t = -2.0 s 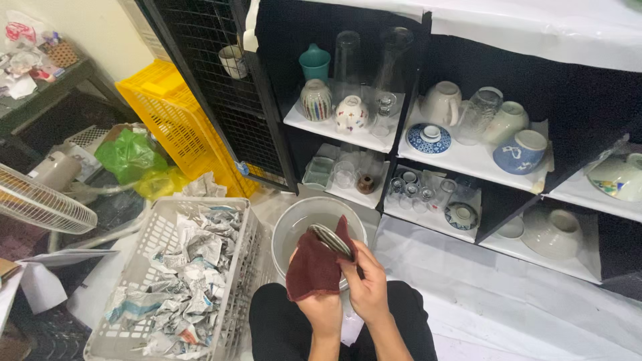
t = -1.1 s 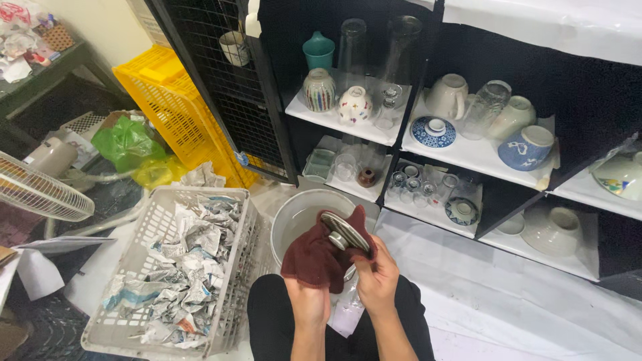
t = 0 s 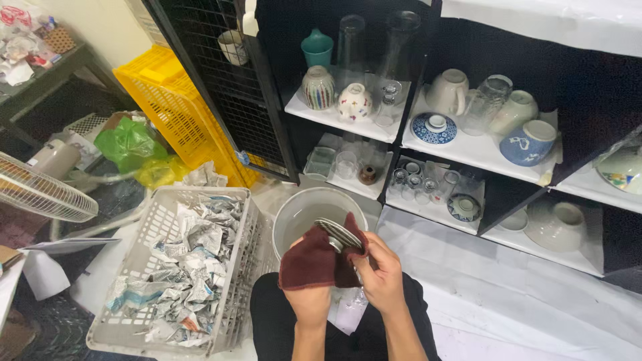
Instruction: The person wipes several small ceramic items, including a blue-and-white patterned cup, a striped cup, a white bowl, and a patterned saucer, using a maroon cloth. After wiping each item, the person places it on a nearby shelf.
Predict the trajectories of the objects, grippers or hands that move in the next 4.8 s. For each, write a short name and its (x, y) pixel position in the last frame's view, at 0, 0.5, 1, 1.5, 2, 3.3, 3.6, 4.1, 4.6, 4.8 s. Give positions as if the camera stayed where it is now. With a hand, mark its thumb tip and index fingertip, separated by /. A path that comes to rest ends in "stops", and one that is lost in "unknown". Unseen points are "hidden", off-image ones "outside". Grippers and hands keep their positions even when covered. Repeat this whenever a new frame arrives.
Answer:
green striped ceramic lid with white knob: (338, 235) (332, 237) (346, 231) (324, 247) (340, 249) (336, 247) (330, 253) (334, 253) (323, 248) (329, 243)
left hand: (332, 253)/(318, 234) (327, 249)/(318, 237) (331, 246)/(321, 224) (303, 252)/(305, 248) (320, 251)/(322, 232) (323, 259)/(318, 236) (309, 249)/(316, 249) (316, 261)/(315, 239) (305, 251)/(305, 235) (308, 259)/(300, 239)
right hand: (352, 255)/(349, 245) (344, 261)/(346, 244) (367, 241)/(360, 230) (344, 253)/(338, 242) (364, 240)/(352, 232) (357, 241)/(340, 235) (356, 241)/(336, 243) (350, 243)/(338, 227) (344, 243)/(333, 228) (351, 244)/(343, 224)

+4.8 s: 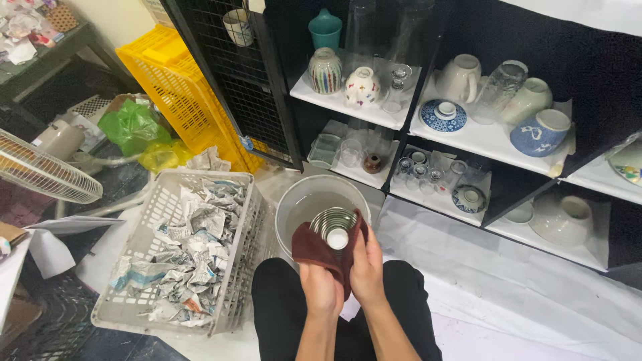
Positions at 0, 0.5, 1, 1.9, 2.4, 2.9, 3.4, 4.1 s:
maroon cloth: (316, 251) (316, 249) (314, 244) (330, 252) (319, 250) (326, 249) (319, 250) (327, 250)
green striped ceramic lid with white knob: (336, 231) (340, 247) (338, 249) (352, 277) (344, 249) (350, 259) (344, 259) (348, 269)
left hand: (314, 246)/(306, 226) (320, 250)/(321, 231) (320, 242)/(318, 227) (338, 252)/(345, 251) (325, 245)/(327, 236) (334, 249)/(340, 246) (328, 248)/(325, 235) (334, 253)/(339, 250)
right hand: (358, 232)/(350, 212) (357, 242)/(346, 229) (354, 233)/(341, 229) (360, 250)/(349, 244) (366, 231)/(353, 221) (362, 233)/(349, 228) (354, 232)/(346, 235) (345, 237)/(342, 246)

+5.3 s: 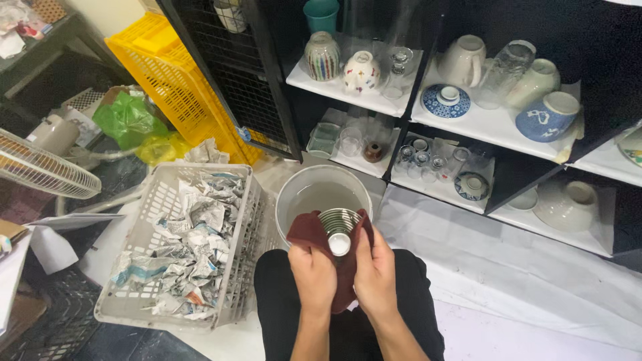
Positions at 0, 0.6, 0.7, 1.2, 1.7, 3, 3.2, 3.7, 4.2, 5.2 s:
maroon cloth: (313, 236) (322, 244) (320, 244) (302, 227) (301, 232) (348, 244) (358, 252) (349, 231) (377, 246) (382, 236)
green striped ceramic lid with white knob: (339, 234) (325, 237) (321, 242) hidden hidden (358, 221) (364, 222) (376, 219) (418, 211) (457, 77)
left hand: (319, 229)/(321, 220) (314, 231)/(335, 198) (301, 228)/(335, 194) (277, 231)/(319, 207) (268, 240)/(304, 211) (340, 228)/(338, 212) (349, 233)/(347, 217) (352, 224)/(351, 214) (362, 221)/(364, 211) (373, 223)/(382, 217)
right hand: (360, 233)/(351, 215) (341, 250)/(349, 234) (340, 251)/(349, 236) (318, 277)/(310, 265) (314, 271)/(312, 257) (370, 239)/(374, 226) (387, 230)/(380, 223) (392, 229)/(389, 213) (418, 226)/(413, 219) (446, 96)/(440, 92)

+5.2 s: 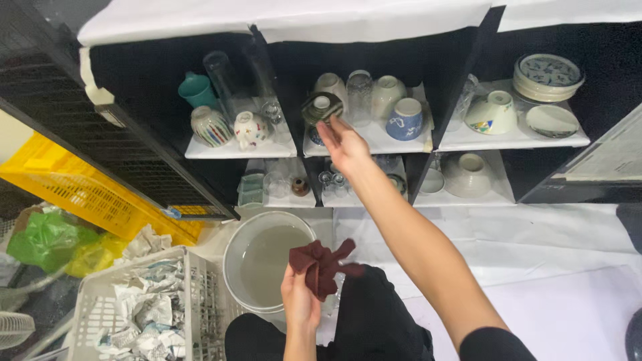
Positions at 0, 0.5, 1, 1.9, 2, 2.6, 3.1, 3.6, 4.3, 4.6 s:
maroon cloth: (320, 266) (328, 263) (330, 274) (341, 253) (351, 255) (344, 269) (349, 267) (377, 274) (367, 264) (341, 258)
green striped ceramic lid with white knob: (322, 108) (329, 91) (329, 89) (329, 81) stops
blue patterned saucer-like lid with white inside: (397, 185) (397, 185) (397, 185) (397, 185) (397, 185) (397, 185) (397, 185) (394, 183) (390, 188) (381, 207)
left hand: (306, 257)/(314, 247) (315, 267)/(318, 251) (321, 274)/(327, 256) (322, 253)/(329, 240) (331, 254)/(333, 242) (323, 262)/(341, 251) (321, 264)/(347, 247) (348, 267)/(367, 254) (339, 258)/(364, 247) (322, 259)/(335, 244)
right hand: (335, 118)/(330, 116) (333, 101)/(330, 97) (329, 99)/(327, 96) (351, 186)/(343, 183) (359, 209)/(354, 205) (358, 242)/(352, 244) (377, 207)/(389, 196) (380, 201)/(387, 177) (382, 203)/(392, 183) (397, 213)/(381, 203)

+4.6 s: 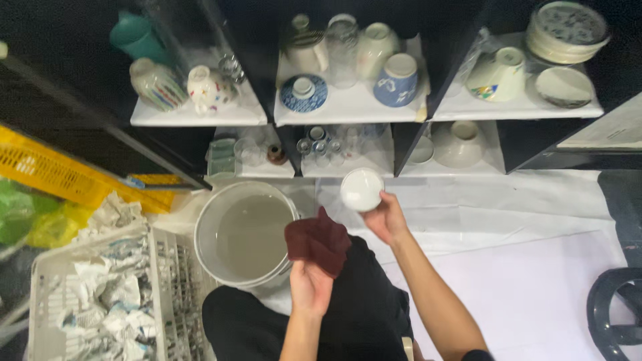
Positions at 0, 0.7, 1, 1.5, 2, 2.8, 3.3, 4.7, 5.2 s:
maroon cloth: (318, 243) (278, 259) (266, 277) (259, 285) (276, 268) (260, 275) (256, 271) (255, 282) (252, 280)
blue patterned saucer-like lid with white inside: (362, 190) (81, 342) outside outside outside outside outside outside outside
left hand: (297, 245)/(312, 228) (286, 275)/(283, 246) (277, 281)/(259, 263) (254, 273)/(254, 264) (282, 264)/(273, 247) (257, 268)/(255, 261) (255, 266)/(254, 253) (251, 277)/(250, 260) (252, 267)/(253, 255)
right hand: (381, 193)/(365, 180) (319, 238)/(298, 226) (302, 245)/(284, 237) (295, 257)/(281, 244) (312, 245)/(293, 234) (295, 246)/(280, 250) (287, 244)/(277, 252) (283, 250)/(276, 239) (278, 237)/(263, 232)

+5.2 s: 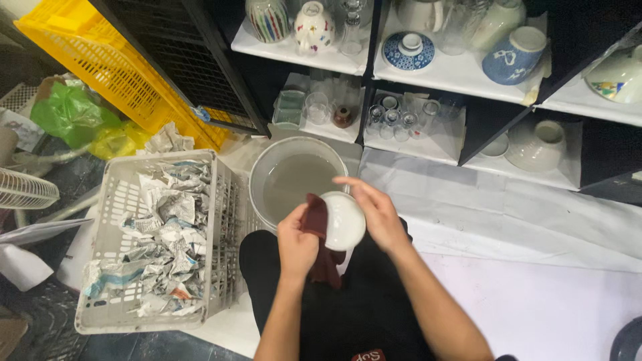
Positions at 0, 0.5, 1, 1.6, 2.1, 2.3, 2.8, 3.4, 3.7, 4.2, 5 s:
maroon cloth: (318, 227) (318, 229) (309, 224) (317, 234) (315, 231) (319, 237) (323, 238) (344, 234) (340, 235) (327, 234) (324, 238)
blue patterned saucer-like lid with white inside: (338, 221) (335, 222) (332, 220) (340, 235) (341, 228) (347, 229) (345, 257) (349, 246) (348, 242) (345, 235) (336, 230)
left hand: (320, 215)/(323, 204) (320, 227)/(323, 209) (314, 219)/(314, 208) (323, 229)/(329, 216) (316, 228)/(318, 209) (320, 233)/(324, 217) (328, 236)/(328, 225) (357, 239)/(338, 215) (351, 242)/(337, 214) (333, 239)/(329, 205) (335, 245)/(323, 207)
right hand: (356, 190)/(337, 184) (356, 198)/(336, 192) (361, 193)/(341, 180) (345, 200)/(325, 207) (378, 214)/(350, 193) (385, 206)/(349, 193) (352, 215)/(324, 216) (372, 207)/(339, 202) (367, 207)/(337, 205) (362, 201)/(338, 199) (357, 202)/(334, 201)

